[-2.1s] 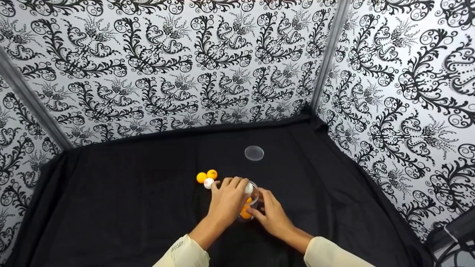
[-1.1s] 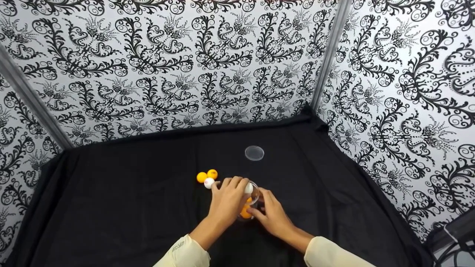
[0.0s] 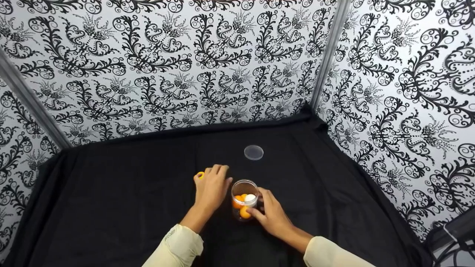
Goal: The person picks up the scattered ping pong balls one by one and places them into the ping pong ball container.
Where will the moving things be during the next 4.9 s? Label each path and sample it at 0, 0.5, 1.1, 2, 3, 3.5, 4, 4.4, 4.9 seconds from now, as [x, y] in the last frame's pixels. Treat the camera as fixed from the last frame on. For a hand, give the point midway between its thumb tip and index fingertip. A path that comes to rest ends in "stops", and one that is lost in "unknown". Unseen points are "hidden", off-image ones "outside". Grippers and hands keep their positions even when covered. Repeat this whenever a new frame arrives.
white ping pong ball: hidden hidden hidden [212, 183] [228, 173] [240, 179] [244, 185] stops
left hand: [231, 175] [219, 176] [214, 184] [213, 184] [232, 175] [244, 180] [248, 186] stops

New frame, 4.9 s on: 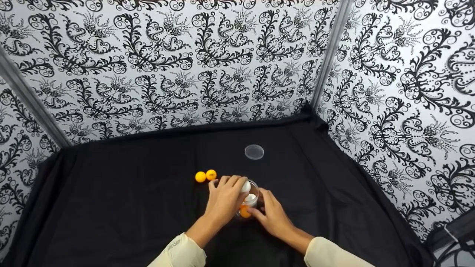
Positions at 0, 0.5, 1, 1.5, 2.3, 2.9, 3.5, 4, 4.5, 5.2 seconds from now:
orange ping pong ball with logo: [212, 175] [212, 175] [212, 175] [212, 175] [212, 175] [212, 175] [213, 175] [214, 173] [216, 171] [227, 174]
left hand: [248, 187] [249, 187] [249, 187] [248, 187] [233, 175] [214, 174] [216, 176] [217, 174] [219, 172] [231, 175]

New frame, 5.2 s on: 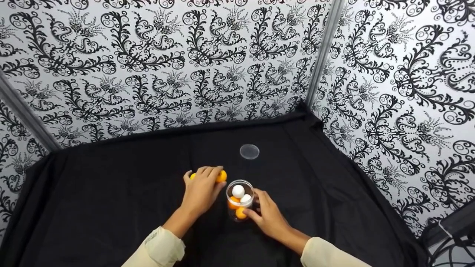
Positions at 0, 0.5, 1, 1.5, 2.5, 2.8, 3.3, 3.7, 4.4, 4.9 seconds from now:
orange ping pong ball with logo: [221, 176] [235, 186] [238, 190] [238, 189] [239, 201] stops
left hand: [226, 177] [239, 186] [243, 190] [243, 191] [243, 191] [242, 190] [232, 180] [211, 171] [199, 180] [198, 180]

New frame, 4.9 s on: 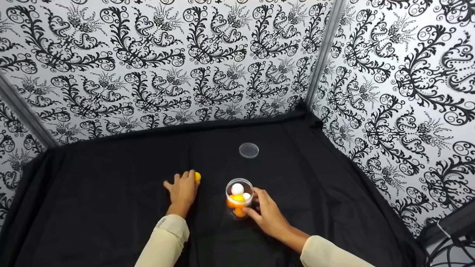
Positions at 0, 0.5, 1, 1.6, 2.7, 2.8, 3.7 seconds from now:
orange ping pong ball: [196, 177] [200, 176] [224, 170] [240, 183] [246, 189] stops
left hand: [198, 179] [202, 177] [226, 172] [241, 184] stops

